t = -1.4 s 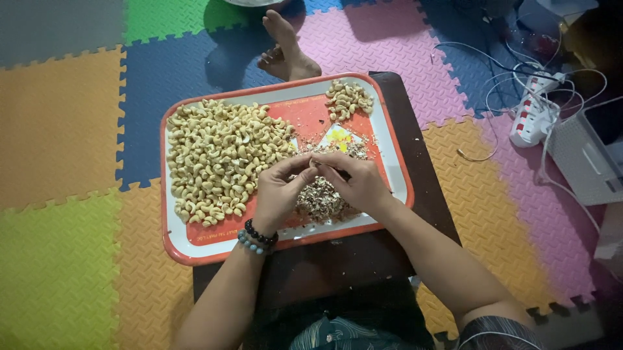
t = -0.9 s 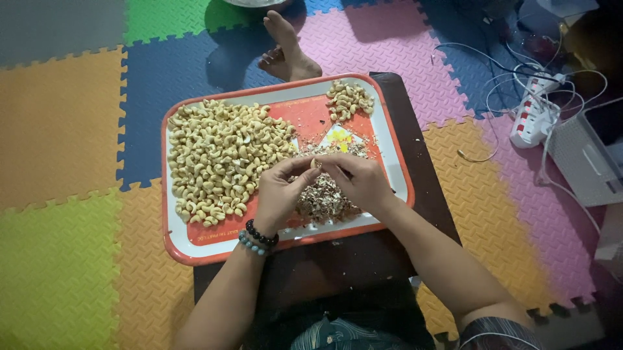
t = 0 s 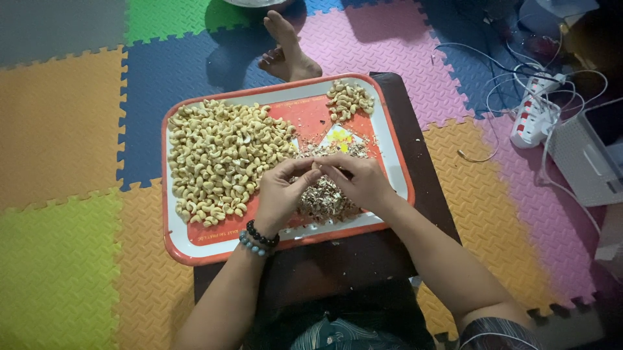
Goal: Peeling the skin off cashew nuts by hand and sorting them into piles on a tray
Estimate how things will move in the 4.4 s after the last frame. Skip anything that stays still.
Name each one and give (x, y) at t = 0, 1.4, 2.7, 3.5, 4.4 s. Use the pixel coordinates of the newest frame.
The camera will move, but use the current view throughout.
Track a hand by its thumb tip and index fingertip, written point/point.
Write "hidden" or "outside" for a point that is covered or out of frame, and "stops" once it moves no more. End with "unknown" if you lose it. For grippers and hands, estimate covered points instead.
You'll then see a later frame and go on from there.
cashew nut: (315, 166) (318, 154) (317, 159) (317, 160) (311, 162)
left hand: (321, 171)/(315, 160) (310, 163)/(314, 149) (311, 162)/(315, 154) (313, 165)/(316, 155) (305, 162)/(315, 153)
right hand: (325, 166)/(318, 160) (330, 159)/(321, 145) (325, 163)/(319, 152) (325, 159)/(320, 152) (324, 165)/(318, 157)

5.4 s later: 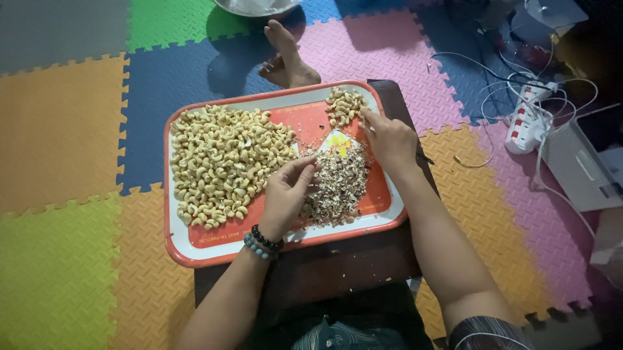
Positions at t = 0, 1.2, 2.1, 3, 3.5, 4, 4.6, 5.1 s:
small dark-handled peeling knife: (427, 160) hidden (390, 197) hidden hidden hidden (392, 192) hidden
left hand: (311, 165)/(316, 158) (316, 167)/(311, 155) (316, 170)/(315, 160) (317, 174)/(311, 161) (322, 176)/(317, 163) (316, 174)/(312, 160) stops
right hand: (368, 135)/(366, 114) (325, 173)/(317, 153) (322, 174)/(318, 161) (322, 175)/(318, 160) (327, 167)/(320, 160) (324, 176)/(317, 157) (322, 170)/(311, 163) (325, 170)/(316, 157)

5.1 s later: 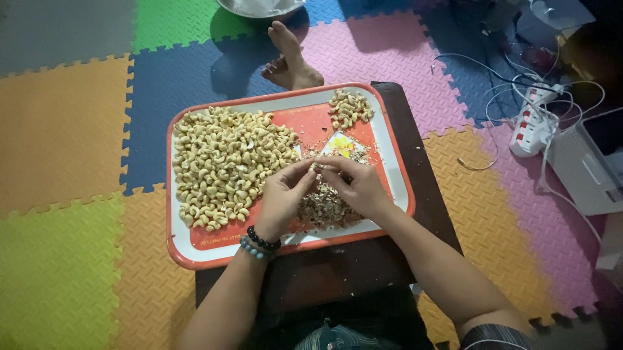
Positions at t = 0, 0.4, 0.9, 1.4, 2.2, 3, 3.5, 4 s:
left hand: (313, 172)/(312, 159) (314, 172)/(311, 160) (316, 173)/(312, 162) (318, 172)/(314, 163) (319, 173)/(314, 167) (310, 168)/(316, 171) (313, 167)/(315, 163) (317, 168)/(319, 168)

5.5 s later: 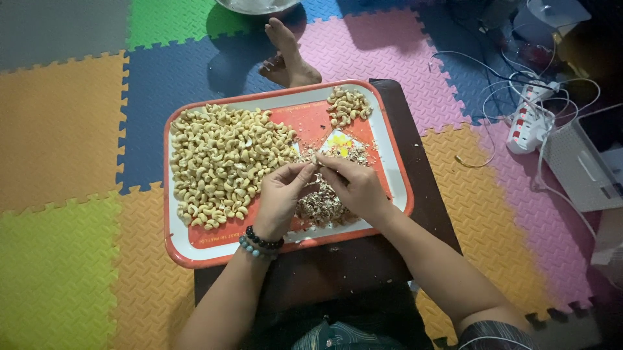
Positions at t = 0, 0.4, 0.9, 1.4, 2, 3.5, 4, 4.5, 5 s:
cashew nut: (318, 158) (322, 153) (309, 164) (310, 164) (310, 165) stops
left hand: (312, 166)/(313, 165) (313, 167)/(314, 165) (304, 162)/(307, 153) (308, 166)/(310, 160) (305, 165)/(309, 161) (305, 167)/(311, 159) (305, 167)/(312, 162) (304, 167)/(309, 159) (302, 169)/(309, 157)
right hand: (325, 168)/(318, 156) (331, 161)/(321, 149) (323, 174)/(315, 163) (324, 176)/(314, 162) (325, 170)/(314, 161) (323, 179)/(314, 162) (321, 175)/(308, 168) (328, 170)/(317, 161) (326, 172)/(316, 164)

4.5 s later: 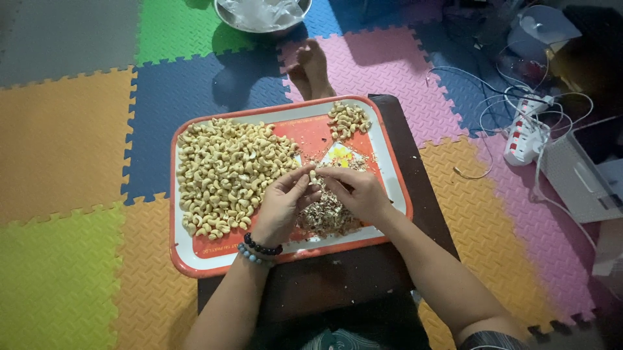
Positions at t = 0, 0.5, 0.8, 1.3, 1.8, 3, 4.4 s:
cashew nut: hidden hidden hidden hidden hidden (325, 161) (315, 170)
small dark-handled peeling knife: (390, 201) (389, 201) (406, 186) (427, 168) (428, 170) hidden hidden
left hand: (305, 176)/(310, 167) (303, 177)/(310, 166) (292, 172)/(294, 158) (313, 179)/(316, 169) (319, 186)/(326, 178) (307, 173)/(310, 163) (312, 175)/(309, 161)
right hand: (328, 178)/(317, 170) (326, 181)/(317, 173) (364, 145)/(367, 128) (368, 138)/(359, 118) (364, 152)/(358, 124) (332, 171)/(325, 149) (326, 176)/(317, 162)

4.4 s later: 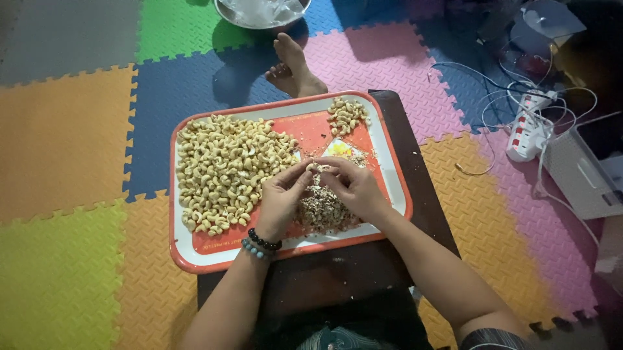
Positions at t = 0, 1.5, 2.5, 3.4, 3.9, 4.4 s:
left hand: (311, 172)/(308, 158) (318, 179)/(312, 167) (314, 173)/(311, 159) (315, 176)/(312, 166) (321, 179)/(316, 171) (316, 177)/(317, 167)

